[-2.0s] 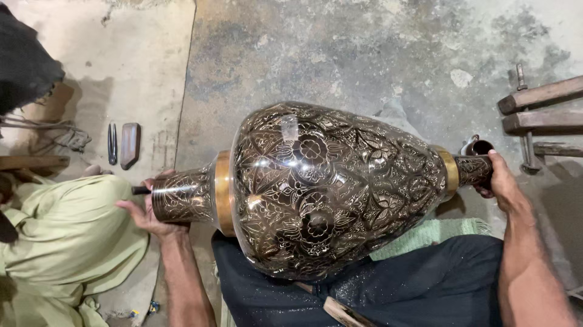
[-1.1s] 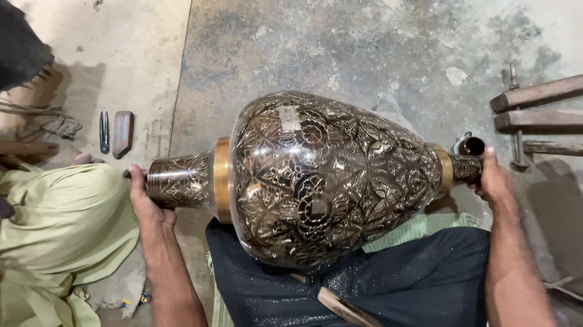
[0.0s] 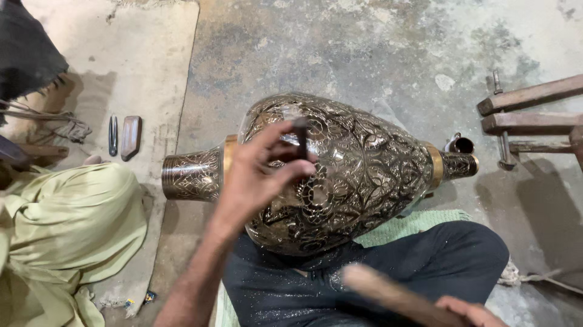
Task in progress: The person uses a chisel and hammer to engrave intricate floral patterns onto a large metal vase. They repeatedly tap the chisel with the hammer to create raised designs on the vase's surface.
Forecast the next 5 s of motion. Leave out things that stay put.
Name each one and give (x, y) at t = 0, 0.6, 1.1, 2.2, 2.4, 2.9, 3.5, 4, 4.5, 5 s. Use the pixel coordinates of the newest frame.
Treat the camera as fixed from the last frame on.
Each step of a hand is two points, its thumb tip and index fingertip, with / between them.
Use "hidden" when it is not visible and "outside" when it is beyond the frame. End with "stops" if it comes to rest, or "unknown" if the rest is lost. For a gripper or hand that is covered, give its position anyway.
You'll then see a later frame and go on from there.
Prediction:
dark metal chisel: (302, 145) (324, 156) (322, 161) (323, 160) (325, 159) (326, 163) (337, 153) (334, 155) (323, 153) (334, 157)
wooden mallet stick: (405, 299) (423, 122) (398, 109) (373, 100) (364, 94) (362, 92) (383, 104) (452, 52) (367, 120) (375, 61)
left hand: (304, 162)/(302, 127) (322, 170)/(324, 141) (321, 174)/(320, 149) (318, 175)/(323, 146) (317, 176)/(322, 146) (317, 175)/(320, 163) (329, 175)/(336, 142) (331, 176)/(334, 145) (322, 170)/(324, 140) (319, 181)/(323, 150)
right hand: (450, 305)/(452, 283) (445, 194)/(443, 167) (440, 160)/(434, 142) (446, 151)/(441, 138) (436, 149)/(432, 131) (453, 148)/(443, 131) (449, 164)/(443, 143) (455, 155)/(458, 140) (453, 172)/(447, 153) (443, 154)/(446, 143)

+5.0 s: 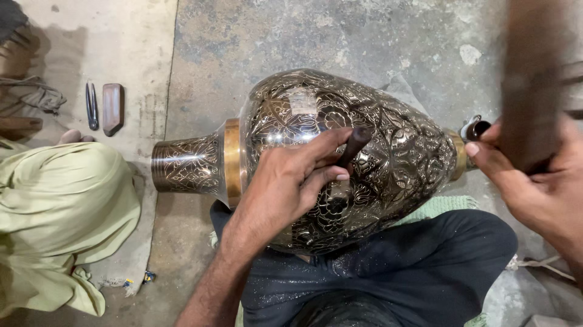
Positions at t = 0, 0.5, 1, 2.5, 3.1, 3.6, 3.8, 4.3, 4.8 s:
dark metal chisel: (353, 148) (347, 149) (345, 148) (337, 157) (333, 153) (328, 156) (292, 157) (335, 150) (326, 155)
wooden mallet stick: (531, 86) (468, 99) (446, 98) (403, 131) (433, 115) (546, 107) (410, 115) (407, 129) (360, 116)
left hand: (334, 174)/(340, 138) (336, 174)/(343, 137) (323, 163)/(342, 136) (333, 170)/(334, 156) (321, 175)/(324, 141) (322, 177)/(323, 142) (307, 167)/(295, 139) (342, 164)/(336, 131) (334, 166)/(333, 151)
right hand: (478, 152)/(484, 139) (496, 173)/(490, 149) (470, 160)/(469, 146) (469, 161)/(468, 136) (462, 161)/(463, 143) (462, 150)/(470, 139) (475, 164)/(478, 148) (471, 165)/(472, 148) (471, 134)/(473, 110)

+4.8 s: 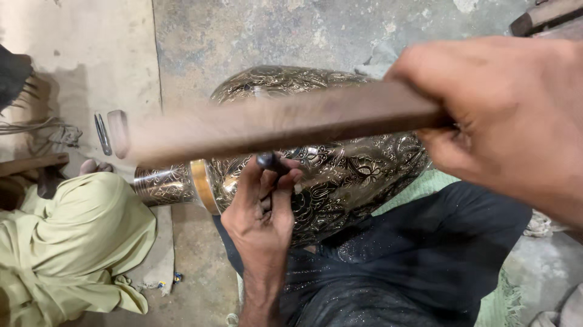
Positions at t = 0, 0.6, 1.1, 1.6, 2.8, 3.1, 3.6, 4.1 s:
dark metal chisel: (272, 163) (283, 166) (281, 161) (292, 166) (302, 154) (302, 165) (304, 157) (277, 151)
wooden mallet stick: (291, 120) (338, 133) (262, 103) (324, 136) (308, 60) (321, 134) (321, 123) (358, 113)
left hand: (283, 174)/(279, 159) (289, 175)/(288, 171) (291, 178)/(284, 153) (293, 175)/(292, 175) (300, 173)/(303, 146) (301, 174)/(303, 154) (294, 180)/(301, 153) (289, 158)/(288, 145)
right hand: (419, 116)/(412, 90) (434, 130)/(422, 108) (433, 132)/(424, 106) (424, 136)/(421, 114) (443, 141)/(432, 117) (438, 144)/(429, 112) (437, 147)/(433, 113) (429, 157)/(436, 131)

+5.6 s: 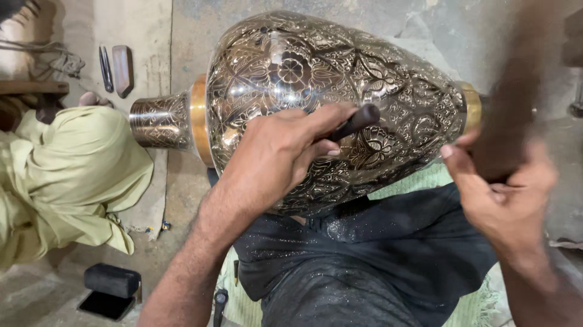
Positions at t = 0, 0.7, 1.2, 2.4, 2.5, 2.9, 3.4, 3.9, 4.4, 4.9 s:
dark metal chisel: (353, 124) (362, 111) (376, 129) (378, 153) (376, 151) (366, 137) (390, 137) (396, 150) (393, 167) (387, 175)
wooden mallet stick: (519, 95) (421, 120) (422, 139) (516, 175) (429, 150) (527, 164) (419, 159) (518, 200) (514, 225) (474, 225)
left hand: (341, 149)/(353, 107) (350, 134)/(367, 98) (358, 141)/(385, 116) (347, 142)/(384, 139) (346, 148)/(378, 137) (346, 155)/(367, 126) (370, 148)/(402, 126) (368, 156)/(407, 139) (367, 162)/(408, 151) (359, 172)/(398, 159)
right hand: (446, 145)/(462, 138) (418, 199)/(432, 169) (422, 201)/(437, 183) (417, 200)/(435, 190) (409, 202)/(424, 189) (432, 184)/(450, 187) (410, 219)/(418, 199) (420, 212)/(439, 207) (404, 219)/(416, 224) (394, 227)/(409, 226)

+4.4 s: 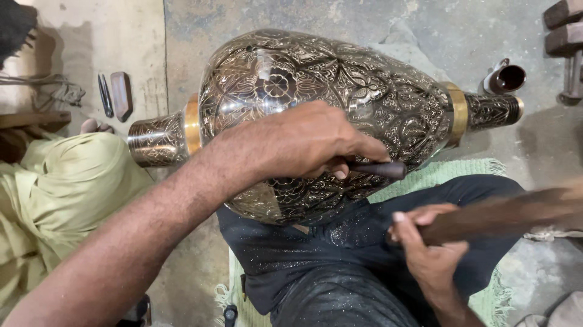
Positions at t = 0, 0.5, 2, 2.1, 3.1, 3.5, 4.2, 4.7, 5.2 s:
dark metal chisel: (377, 169) (372, 177) (271, 115) (163, 122) (204, 163) (209, 160) hidden hidden hidden
wooden mallet stick: (501, 216) (464, 220) (419, 145) (415, 163) (417, 75) (255, 49) (154, 177) (173, 184) (167, 177)
left hand: (352, 166)/(390, 153) (345, 176)/(381, 161) (282, 137)/(284, 117) (209, 137)/(185, 116) (222, 164)/(197, 145) (227, 162)/(206, 149) (257, 173)/(248, 185) (246, 175)/(222, 165) (247, 168)/(239, 169)
right hand: (397, 218)/(408, 223) (387, 227)/(402, 225) (410, 210)/(422, 190) (411, 215)/(424, 194) (480, 120)/(474, 59) (352, 82)/(343, 49) (204, 152)/(192, 121) (230, 173)/(227, 139) (237, 137)/(223, 116)

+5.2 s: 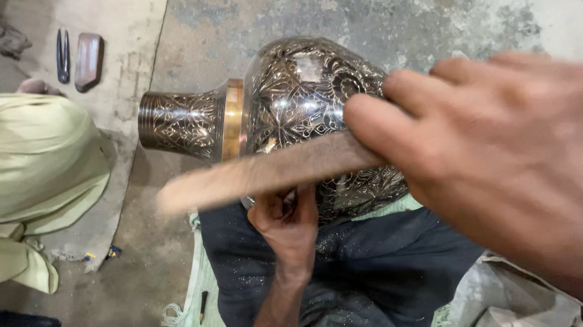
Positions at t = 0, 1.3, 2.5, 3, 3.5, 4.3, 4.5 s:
dark metal chisel: hidden (296, 153) hidden (314, 165) (314, 148) (313, 152) (312, 153)
wooden mallet stick: (273, 171) (505, 53) (218, 197) (318, 116) (411, 108) (321, 129) (315, 123)
left hand: (305, 175)/(296, 175) (312, 165)/(306, 139) (313, 175)/(291, 176) (321, 171)/(324, 159) (325, 164)/(323, 131) (322, 169)/(312, 153) (325, 167)/(320, 144)
right hand: (401, 144)/(393, 122) (454, 99)/(438, 69) (428, 149)/(419, 116) (477, 154)/(470, 121) (523, 131)/(506, 112) (442, 130)/(430, 81) (466, 154)/(456, 118)

